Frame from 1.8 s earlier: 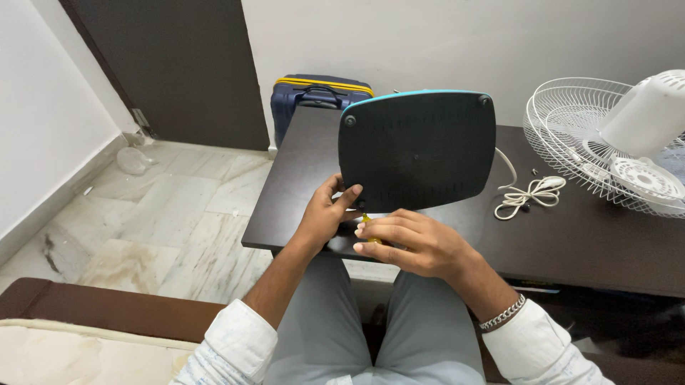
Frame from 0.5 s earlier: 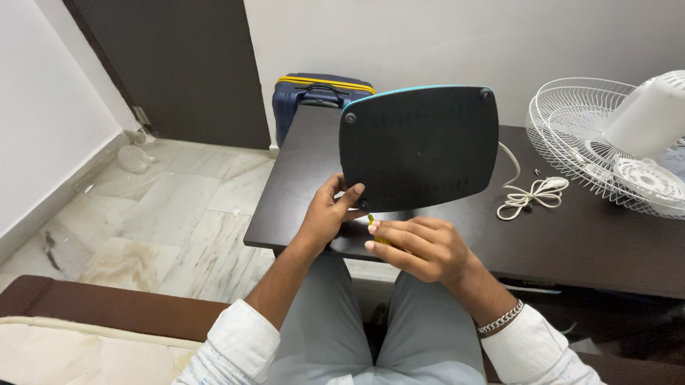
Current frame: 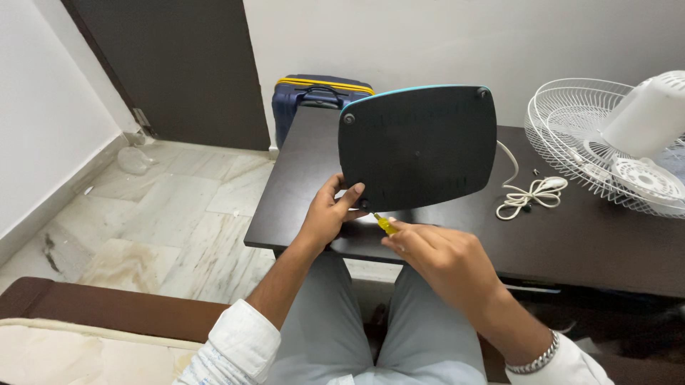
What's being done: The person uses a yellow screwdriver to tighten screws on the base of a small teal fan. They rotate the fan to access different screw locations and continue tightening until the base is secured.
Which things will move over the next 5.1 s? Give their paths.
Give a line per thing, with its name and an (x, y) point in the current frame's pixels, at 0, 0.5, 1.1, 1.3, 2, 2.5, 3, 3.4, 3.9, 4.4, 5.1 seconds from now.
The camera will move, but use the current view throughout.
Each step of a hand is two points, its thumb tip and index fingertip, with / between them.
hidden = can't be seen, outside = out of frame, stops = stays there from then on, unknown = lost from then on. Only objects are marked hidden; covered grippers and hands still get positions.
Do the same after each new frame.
teal fan body with black base plate: (417, 149) (424, 148) (426, 149) (427, 148) (428, 148) (425, 150) (426, 150) (427, 150) (424, 149) (435, 166) (431, 163)
yellow screwdriver: (389, 227) (401, 232) (402, 231) (402, 232) (401, 230) (402, 229) (402, 232) (401, 230) (391, 229) (392, 234) (391, 238)
left hand: (360, 184)/(361, 182) (369, 185)/(368, 181) (371, 186)/(370, 183) (371, 186)/(370, 183) (373, 186)/(371, 182) (373, 188)/(371, 184) (372, 188)/(371, 184) (373, 188)/(371, 183) (370, 187)/(369, 182) (377, 199)/(370, 189) (376, 196)/(369, 185)
right hand: (386, 246)/(399, 236) (402, 244)/(397, 220) (401, 237)/(401, 220) (397, 235)/(401, 220) (397, 236)/(405, 226) (396, 230)/(404, 222) (397, 233)/(407, 228) (397, 232)/(406, 224) (410, 243)/(413, 247) (387, 238)/(401, 245) (391, 245)/(403, 235)

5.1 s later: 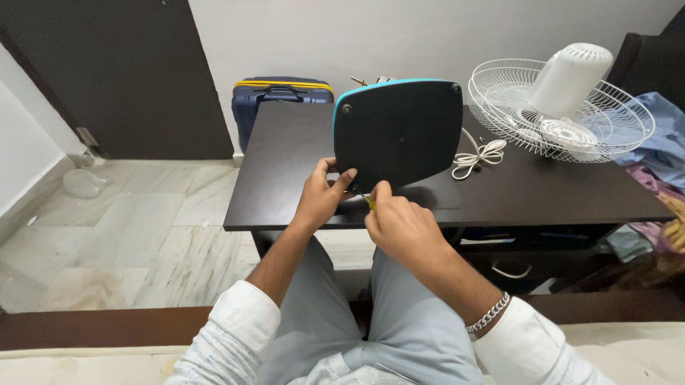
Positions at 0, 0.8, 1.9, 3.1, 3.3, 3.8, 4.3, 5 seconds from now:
teal fan body with black base plate: (398, 136) (397, 138) (390, 139) (355, 136) (361, 136) (366, 135) (370, 120) (367, 135)
yellow screwdriver: (371, 203) (373, 201) (374, 207) (515, 179) (517, 181) (522, 184) (527, 187) (527, 187)
small black rubber foot with screw: (477, 169) (477, 169) (477, 169) (477, 169) (477, 169) (473, 165) (431, 158) (419, 170)
left hand: (353, 171)/(345, 164) (354, 171)/(345, 165) (344, 172)/(338, 165) (322, 116)/(311, 108) (319, 112)/(315, 110) (302, 88)/(316, 97) (355, 94)/(342, 79) (394, 163)/(396, 157)
right hand: (373, 209)/(382, 200) (377, 210)/(379, 211) (373, 198)/(368, 208) (495, 174)/(507, 158) (484, 170)/(490, 161) (474, 169)/(478, 164) (433, 162)/(432, 156) (423, 176)/(418, 165)

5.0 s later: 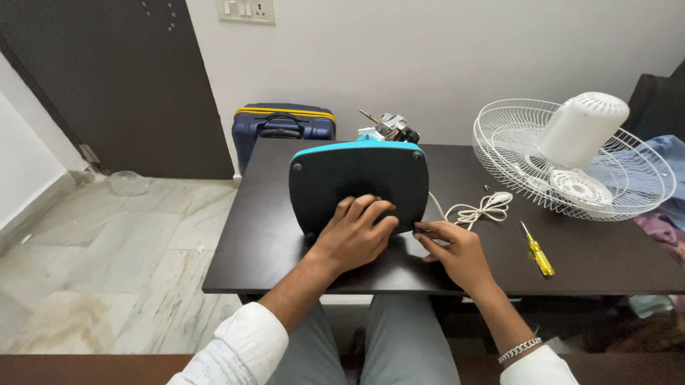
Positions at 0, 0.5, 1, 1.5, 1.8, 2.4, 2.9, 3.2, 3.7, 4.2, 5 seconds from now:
yellow screwdriver: (538, 252) (538, 252) (538, 252) (538, 252) (538, 252) (538, 252) (538, 252) (538, 252) (541, 252) (502, 250) (444, 266)
left hand: (388, 227)/(390, 221) (388, 231)/(391, 224) (387, 233)/(390, 224) (385, 231)/(389, 225) (386, 230)/(388, 222) (382, 160)/(348, 151) (385, 159)/(347, 151) (382, 159)/(353, 141) (417, 242)/(420, 223) (414, 232)/(415, 226) (411, 234)/(407, 227)
right hand: (420, 238)/(416, 225) (421, 241)/(418, 232) (415, 235)/(414, 228) (410, 233)/(418, 213) (411, 233)/(415, 208) (408, 237)/(414, 208) (411, 236)/(417, 206) (414, 238)/(419, 211) (515, 255)/(547, 237) (503, 254)/(502, 242) (440, 267)/(444, 259)

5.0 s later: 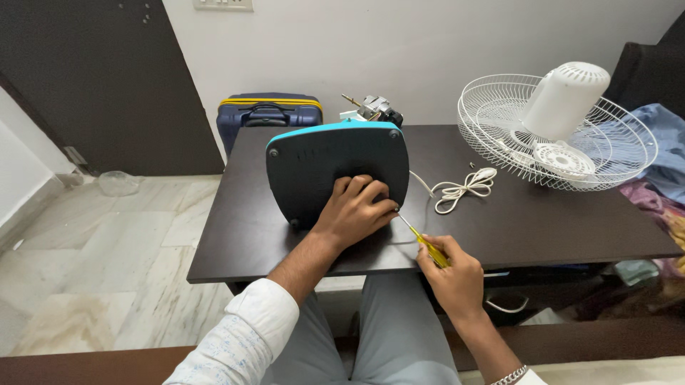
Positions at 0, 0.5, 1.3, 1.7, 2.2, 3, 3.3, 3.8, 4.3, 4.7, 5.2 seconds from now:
yellow screwdriver: (426, 245) (425, 244) (406, 239) stops
right hand: (422, 247)/(426, 239) (419, 243)/(424, 237) (398, 245)/(402, 225) (401, 249)/(403, 241) (408, 258)/(400, 240) (410, 259)/(398, 248) (397, 259)/(389, 249) (398, 256)/(389, 246) (407, 259)/(393, 253) (406, 261)/(389, 255) (408, 261)/(395, 255)

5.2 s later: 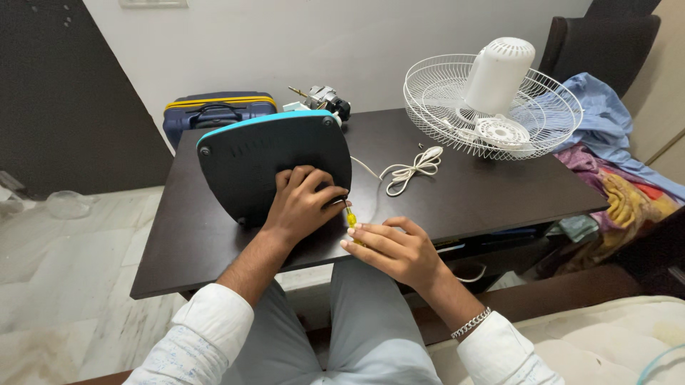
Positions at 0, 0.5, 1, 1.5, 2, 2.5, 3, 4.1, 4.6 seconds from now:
left hand: (344, 205)/(340, 196) (343, 206)/(340, 201) (343, 206)/(342, 202) (342, 206)/(342, 203) (343, 204)/(340, 202) (344, 205)/(344, 202) (346, 207)/(345, 202) (348, 207)/(348, 199) (305, 135)/(293, 108)

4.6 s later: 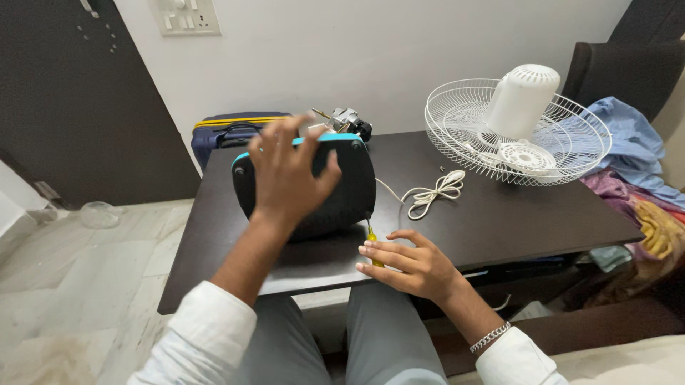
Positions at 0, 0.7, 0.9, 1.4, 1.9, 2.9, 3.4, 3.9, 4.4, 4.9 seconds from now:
yellow screwdriver: (372, 241) (366, 247) (365, 246) (370, 241) (373, 241) (398, 236) (385, 242) stops
left hand: (331, 157)/(321, 132) (316, 124)/(288, 149) (316, 125)/(292, 149) (317, 126)/(297, 143) stops
right hand: (371, 268)/(360, 265) (366, 274)/(353, 277) (359, 272)/(355, 273) (366, 263)/(356, 266) (373, 265)/(364, 262) (394, 242)/(403, 231) (383, 247)/(380, 230) stops

